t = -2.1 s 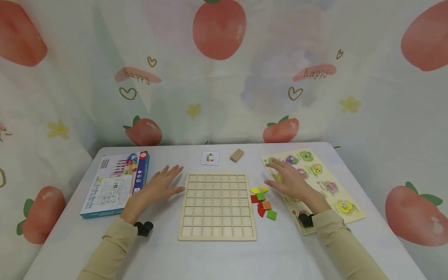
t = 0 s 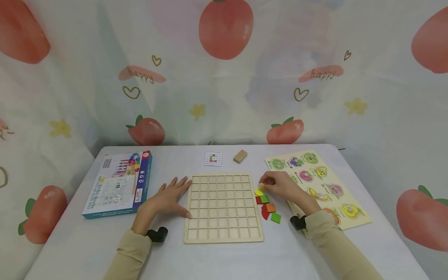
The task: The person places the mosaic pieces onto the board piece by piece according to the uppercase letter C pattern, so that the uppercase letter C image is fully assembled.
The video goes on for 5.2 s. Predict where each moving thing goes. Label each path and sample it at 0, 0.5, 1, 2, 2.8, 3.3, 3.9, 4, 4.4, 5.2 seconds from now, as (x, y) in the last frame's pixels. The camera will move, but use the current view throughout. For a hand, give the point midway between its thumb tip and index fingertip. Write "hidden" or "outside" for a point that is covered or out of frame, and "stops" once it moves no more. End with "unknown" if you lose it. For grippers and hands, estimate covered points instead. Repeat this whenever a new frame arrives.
yellow quarter-circle tile: (262, 186) (249, 184) (238, 184) (229, 186) stops
right hand: (269, 185) (256, 183) (244, 182) (236, 183) (249, 185) (262, 188) (270, 194) (271, 194) (270, 194) (265, 199)

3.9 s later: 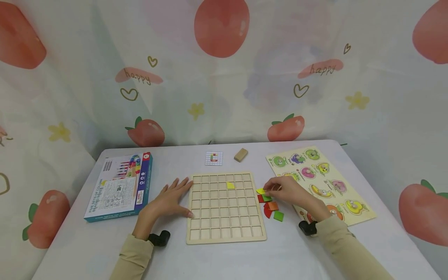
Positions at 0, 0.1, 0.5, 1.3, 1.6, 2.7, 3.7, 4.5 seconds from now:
red square tile: (260, 198) (260, 198) (260, 198) (261, 197) (262, 197) (253, 190) (234, 186) (223, 184)
right hand: (272, 192) (272, 192) (271, 192) (267, 198) (268, 198) (260, 188) (242, 185) (231, 183)

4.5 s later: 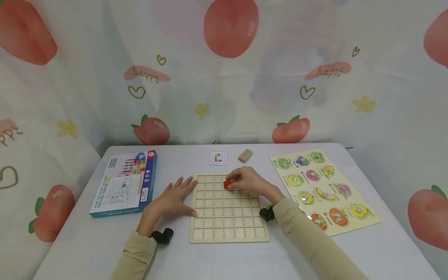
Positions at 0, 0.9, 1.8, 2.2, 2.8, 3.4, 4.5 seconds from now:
yellow quarter-circle tile: (264, 191) (264, 191) (264, 191) (264, 190) (262, 189) (250, 187) (223, 183)
right hand: (235, 183) (238, 185) (264, 185) (272, 190) (271, 188) (258, 184) (231, 182)

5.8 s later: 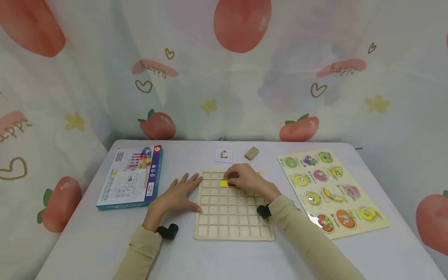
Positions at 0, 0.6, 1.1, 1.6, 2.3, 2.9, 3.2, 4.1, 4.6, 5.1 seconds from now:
green square tile: (277, 208) (277, 208) (277, 208) (277, 208) (276, 205) (268, 201) (258, 198) (236, 191) (226, 191) (223, 190)
right hand: (234, 179) (253, 184) (271, 193) (284, 202) (283, 206) (275, 197) (265, 194) (245, 190) (235, 189) (232, 190)

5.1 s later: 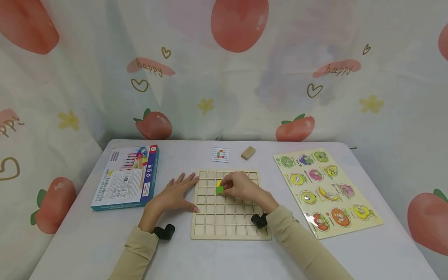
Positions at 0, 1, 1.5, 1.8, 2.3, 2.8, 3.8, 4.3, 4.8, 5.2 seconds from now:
green square tile: (286, 219) (286, 219) (286, 219) (286, 219) (286, 219) (285, 218) (285, 218) (285, 220) (278, 216) (262, 210)
right hand: (229, 190) (241, 194) (260, 200) (273, 203) (288, 213) (292, 217) (290, 217) (289, 219) (282, 214) (269, 210)

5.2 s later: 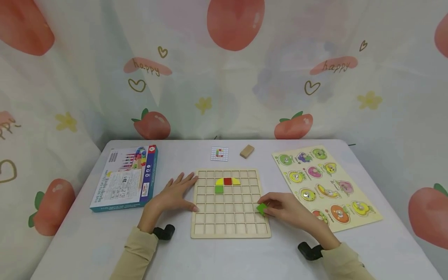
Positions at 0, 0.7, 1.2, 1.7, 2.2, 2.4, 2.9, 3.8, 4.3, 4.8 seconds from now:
green square tile: (261, 208) (239, 200) (227, 199) (221, 197) stops
right hand: (268, 208) (247, 200) (236, 198) (229, 198) (229, 198) (232, 197) (248, 199) (277, 205) (280, 209) (279, 211)

